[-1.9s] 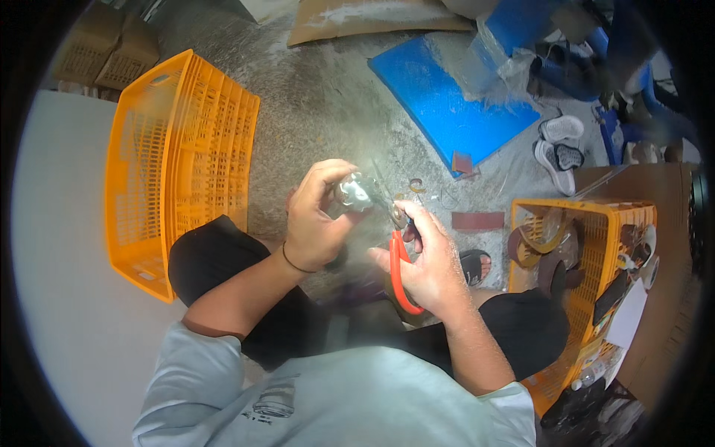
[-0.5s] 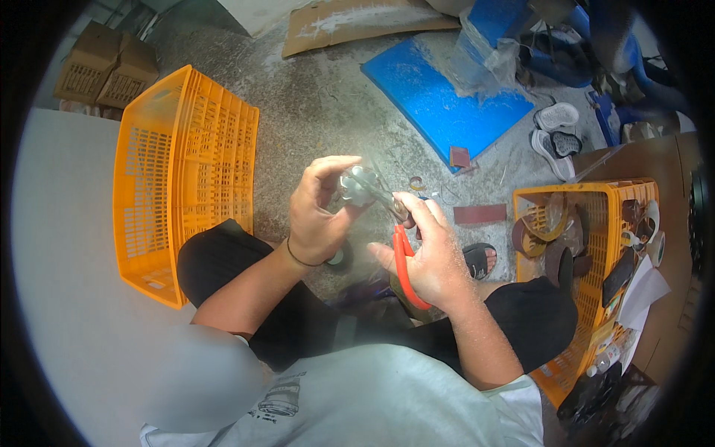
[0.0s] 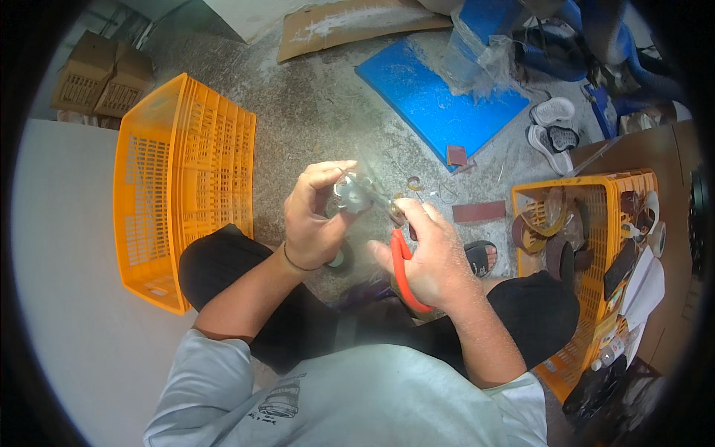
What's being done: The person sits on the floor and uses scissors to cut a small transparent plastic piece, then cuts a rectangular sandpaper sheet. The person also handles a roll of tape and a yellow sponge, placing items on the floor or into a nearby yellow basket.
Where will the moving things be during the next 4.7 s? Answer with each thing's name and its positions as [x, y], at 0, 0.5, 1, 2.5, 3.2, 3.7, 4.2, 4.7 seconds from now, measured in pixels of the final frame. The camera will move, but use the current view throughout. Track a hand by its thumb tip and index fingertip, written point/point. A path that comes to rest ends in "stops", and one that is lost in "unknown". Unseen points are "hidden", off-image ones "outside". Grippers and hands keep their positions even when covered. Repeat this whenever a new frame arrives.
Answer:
red-handled scissors: [399, 230] [398, 227] [410, 222] [410, 230] [410, 224] [410, 231] [413, 221] [408, 230]
left hand: [364, 209]/[343, 174] [366, 207]/[343, 165] [361, 208]/[354, 164] [359, 211]/[353, 165] [363, 209]/[355, 161] [357, 210]/[354, 164] [363, 207]/[351, 156] [359, 208]/[351, 166]
right hand: [378, 244]/[395, 208] [380, 240]/[381, 222] [386, 246]/[405, 192] [406, 240]/[413, 211] [379, 257]/[411, 189] [398, 238]/[410, 216] [379, 258]/[411, 188] [391, 243]/[409, 210]

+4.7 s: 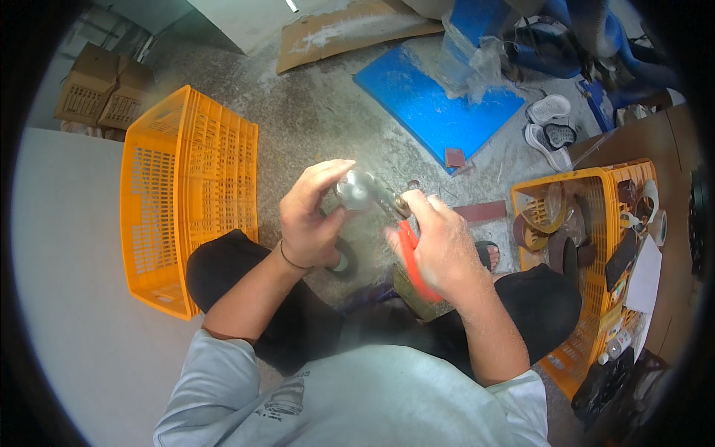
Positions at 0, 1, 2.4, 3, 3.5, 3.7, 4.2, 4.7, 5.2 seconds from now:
sandpaper-wrapped sanding drum: [356, 190] [365, 190] [359, 201] [352, 201] [346, 182] [356, 185] [328, 160] stops
left hand: [356, 205]/[347, 165] [353, 206]/[354, 169] [350, 211]/[351, 175] [363, 239]/[333, 178] [341, 208]/[343, 155] [349, 198]/[361, 169] [310, 156]/[332, 149] [307, 153]/[331, 151] [315, 159]/[338, 155]
right hand: [388, 238]/[405, 205] [395, 236]/[411, 197] [393, 246]/[405, 205] [388, 279]/[384, 207] [378, 264]/[380, 205] [374, 255]/[382, 201] [384, 240]/[398, 186] [388, 240]/[398, 195] [381, 249]/[393, 212]

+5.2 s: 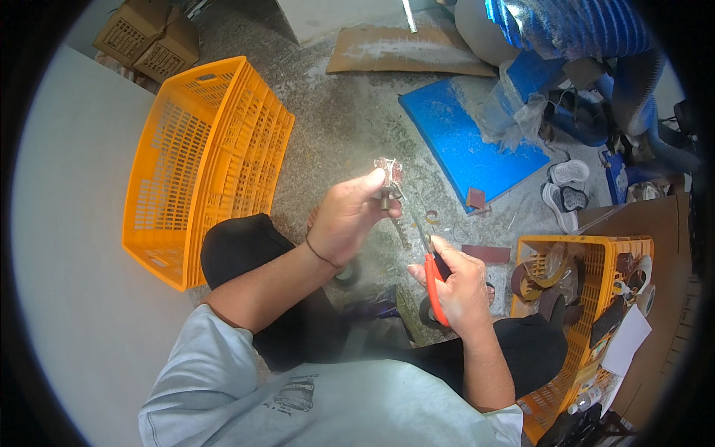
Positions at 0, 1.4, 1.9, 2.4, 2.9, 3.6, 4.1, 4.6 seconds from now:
red-handled scissors: [430, 257] [430, 250] [426, 254] [432, 248] [427, 252] [424, 244] [421, 241] [415, 240]
left hand: [376, 174]/[396, 176] [383, 172]/[396, 176] [383, 179]/[394, 177] [381, 170]/[397, 170] [381, 180]/[394, 176] [386, 180]/[393, 173] [388, 190]/[394, 177] [387, 186]/[395, 177]
right hand: [412, 272]/[430, 240] [420, 256]/[433, 232] [417, 259]/[426, 242] [418, 257]/[437, 229] [419, 258]/[432, 235] [406, 256]/[430, 229] [398, 255]/[428, 216] [418, 249]/[425, 224]

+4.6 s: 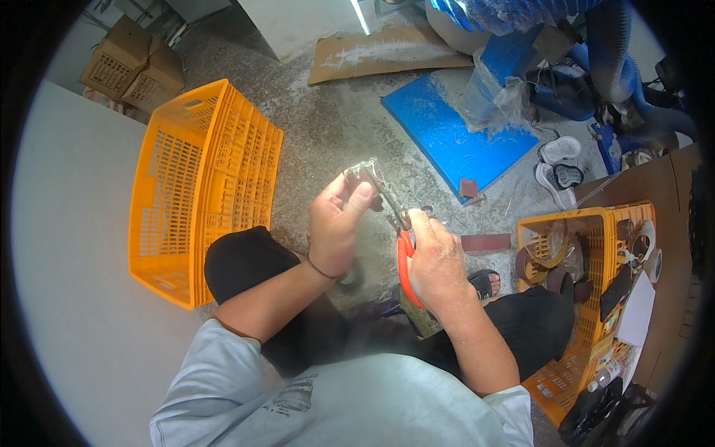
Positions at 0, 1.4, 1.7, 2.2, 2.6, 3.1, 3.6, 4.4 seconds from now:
sandpaper-wrapped sanding drum: [363, 181] [362, 180] [360, 175] [361, 180] [361, 178] [359, 177] [357, 177] [343, 167]
left hand: [366, 184]/[375, 174] [367, 184]/[372, 172] [364, 179]/[370, 168] [366, 187]/[373, 174] [362, 180]/[370, 172] [364, 185]/[369, 172] [362, 182]/[368, 169] [334, 166]/[355, 169]
right hand: [407, 241]/[411, 217] [395, 232]/[405, 220] [377, 241]/[404, 203] [388, 238]/[404, 208] [391, 232]/[404, 220] [382, 241]/[402, 206] [391, 232]/[402, 219] [391, 240]/[403, 215]

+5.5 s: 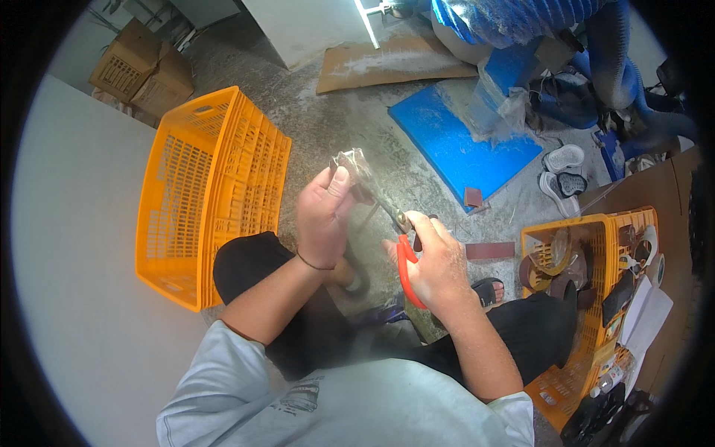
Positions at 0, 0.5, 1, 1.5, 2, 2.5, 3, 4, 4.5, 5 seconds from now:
left hand: [343, 170]/[364, 174] [339, 172]/[362, 177] [347, 176]/[360, 171] [347, 171]/[362, 170] [349, 176]/[352, 162] [349, 167]/[359, 162] [352, 175]/[365, 167] [359, 177]/[375, 173] stops
right hand: [389, 246]/[408, 218] [397, 246]/[411, 222] [388, 249]/[402, 239] [389, 247]/[408, 222] [386, 244]/[401, 243] [384, 247]/[398, 246] [392, 243]/[411, 243] [401, 243]/[413, 227] [400, 251]/[411, 252] [400, 249]/[409, 241]

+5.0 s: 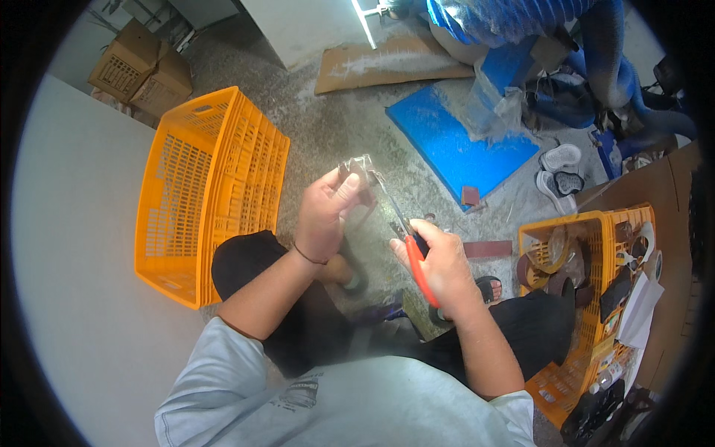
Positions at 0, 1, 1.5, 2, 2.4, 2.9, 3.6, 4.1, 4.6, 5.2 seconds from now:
red-handled scissors: [409, 237] [412, 235] [406, 230] [405, 228] [403, 233] [421, 239] stops
sandpaper-wrapped sanding drum: [356, 177] [362, 179] [362, 174] [353, 167] [368, 174] [378, 180] [373, 183] [384, 177] [369, 188] [366, 184]
left hand: [355, 176]/[370, 170] [359, 180]/[373, 173] [361, 174]/[371, 161] [333, 173]/[350, 154] [366, 189]/[373, 156] [373, 187]/[380, 160] [371, 183]/[378, 160] [372, 183]/[390, 160] [351, 179]/[376, 164] [350, 175]/[373, 160]
right hand: [397, 244]/[406, 237] [396, 246]/[399, 249] [402, 237]/[414, 218] [392, 245]/[396, 256] [408, 250]/[410, 226] [407, 245]/[414, 234] [417, 242]/[428, 224] [412, 242]/[422, 223] [410, 247]/[417, 225] [418, 241]/[429, 216]

